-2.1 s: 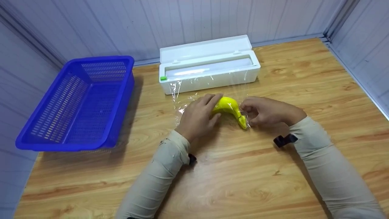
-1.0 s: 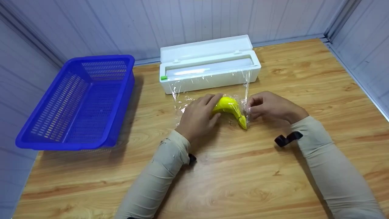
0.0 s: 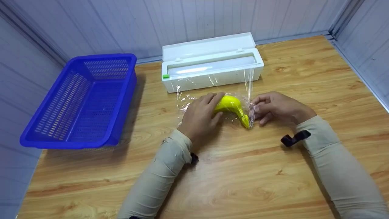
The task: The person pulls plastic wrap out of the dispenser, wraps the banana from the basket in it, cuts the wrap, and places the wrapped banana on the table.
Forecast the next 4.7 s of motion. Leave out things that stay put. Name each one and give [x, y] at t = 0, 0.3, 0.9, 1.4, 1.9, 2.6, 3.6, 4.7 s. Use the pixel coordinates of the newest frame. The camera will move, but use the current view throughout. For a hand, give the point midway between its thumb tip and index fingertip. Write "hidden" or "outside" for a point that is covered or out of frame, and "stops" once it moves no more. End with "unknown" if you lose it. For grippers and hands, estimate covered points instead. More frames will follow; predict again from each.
right hand: [251, 109] [250, 111] [250, 114] [248, 119] [246, 113] [243, 113] [245, 117] [233, 102]

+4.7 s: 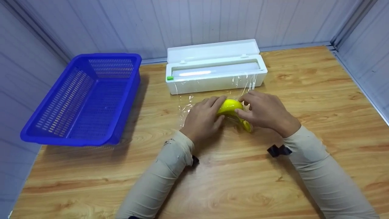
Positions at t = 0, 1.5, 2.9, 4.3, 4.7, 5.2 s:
left hand: [224, 105] [193, 116] [189, 113] stops
right hand: [236, 107] [231, 107] [231, 107] [225, 100] [223, 103] [224, 103]

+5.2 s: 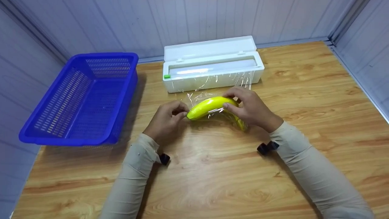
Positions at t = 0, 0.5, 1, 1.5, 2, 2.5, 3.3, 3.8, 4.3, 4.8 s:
left hand: [186, 112] [185, 112] [187, 114] [186, 114] [186, 113] [186, 113] [175, 94] [167, 81] [169, 74] [168, 75]
right hand: [221, 101] [222, 101] [222, 101] [222, 101] [222, 101] [224, 99] [225, 97] [224, 95] [224, 89] [221, 80]

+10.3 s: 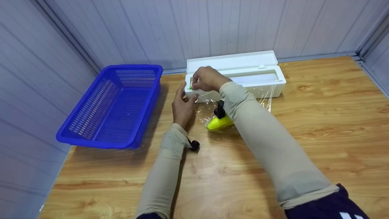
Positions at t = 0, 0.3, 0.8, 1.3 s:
green slide cutter: [191, 88] [192, 88] [194, 88] [202, 87]
right hand: [192, 87] [193, 87] [195, 86] [203, 86]

